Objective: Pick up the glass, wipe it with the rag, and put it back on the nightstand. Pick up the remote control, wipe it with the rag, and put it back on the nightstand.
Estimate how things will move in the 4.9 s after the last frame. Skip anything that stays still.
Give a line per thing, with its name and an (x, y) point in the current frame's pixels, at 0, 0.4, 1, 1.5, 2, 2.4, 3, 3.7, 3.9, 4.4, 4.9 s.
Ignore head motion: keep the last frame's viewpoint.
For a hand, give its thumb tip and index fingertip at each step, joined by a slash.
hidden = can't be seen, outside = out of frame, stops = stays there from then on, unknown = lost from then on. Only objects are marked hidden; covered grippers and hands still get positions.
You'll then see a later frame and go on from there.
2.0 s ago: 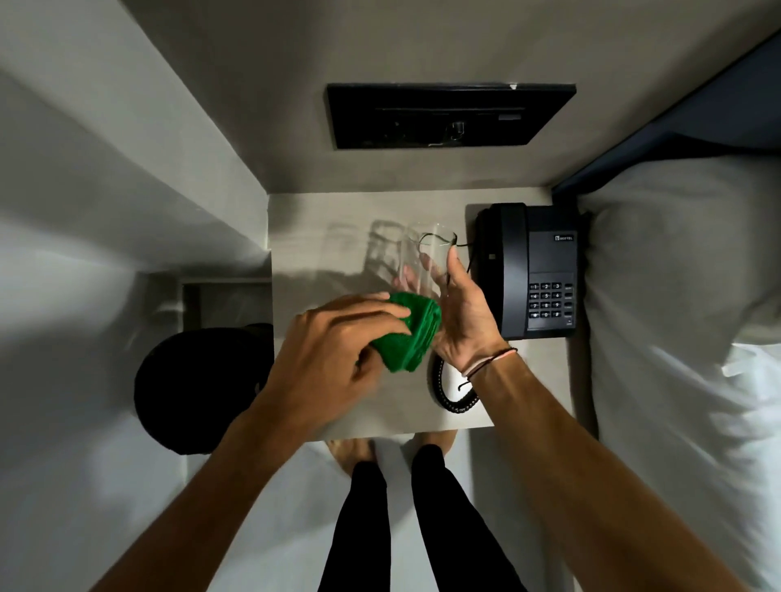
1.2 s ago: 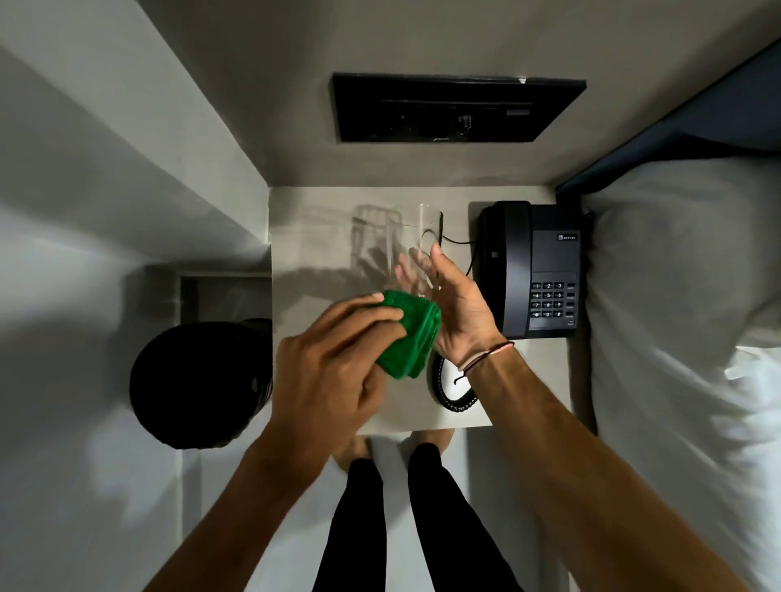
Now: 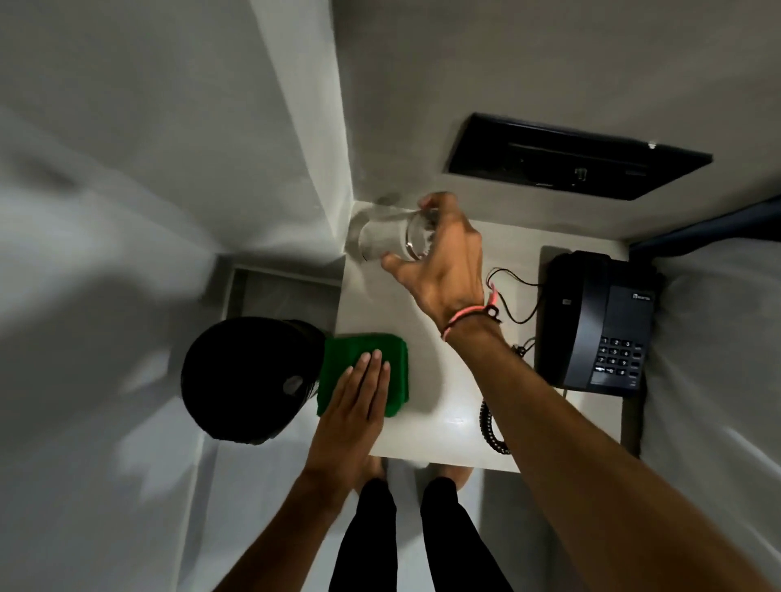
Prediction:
clear drinking glass: (397, 237) (366, 221) (372, 210) stops
folded green rag: (364, 372) (363, 374) (365, 371) (687, 453) outside outside outside (575, 304) (551, 350) (565, 276) (534, 314)
black remote control: hidden hidden hidden outside outside outside outside (539, 317) (540, 292) (518, 331) (512, 351)
left hand: (364, 400)/(378, 363) (364, 397)/(380, 363) (367, 412)/(377, 373) (651, 495)/(682, 448) outside outside outside (507, 330)/(567, 288) (492, 368)/(540, 337) (497, 278)/(567, 241) (497, 352)/(548, 308)
right hand: (380, 251)/(419, 206) (356, 241)/(382, 189) (406, 284)/(460, 241) outside outside outside outside (563, 307)/(525, 297) (567, 274)/(523, 273) (512, 308)/(498, 297) (532, 337)/(507, 328)

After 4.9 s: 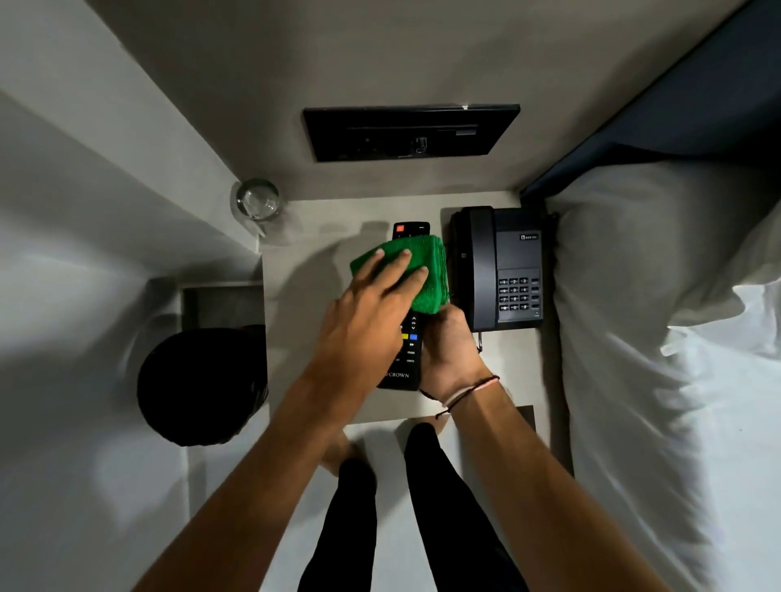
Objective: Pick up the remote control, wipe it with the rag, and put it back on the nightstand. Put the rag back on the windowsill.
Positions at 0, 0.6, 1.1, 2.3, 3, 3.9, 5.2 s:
folded green rag: (405, 272) (398, 361) (377, 242) (295, 325) (290, 315) (51, 519) outside
black remote control: (406, 308) (404, 282) (379, 323) (386, 287) (382, 284) (371, 482) hidden
left hand: (380, 311)/(417, 264) (359, 393)/(402, 357) (360, 280)/(399, 219) (255, 364)/(293, 303) (265, 345)/(289, 294) outside outside
right hand: (418, 292)/(390, 289) (410, 257)/(387, 269) (389, 320)/(386, 277) (382, 286)/(392, 270) (363, 277)/(400, 267) (67, 500)/(26, 437) outside

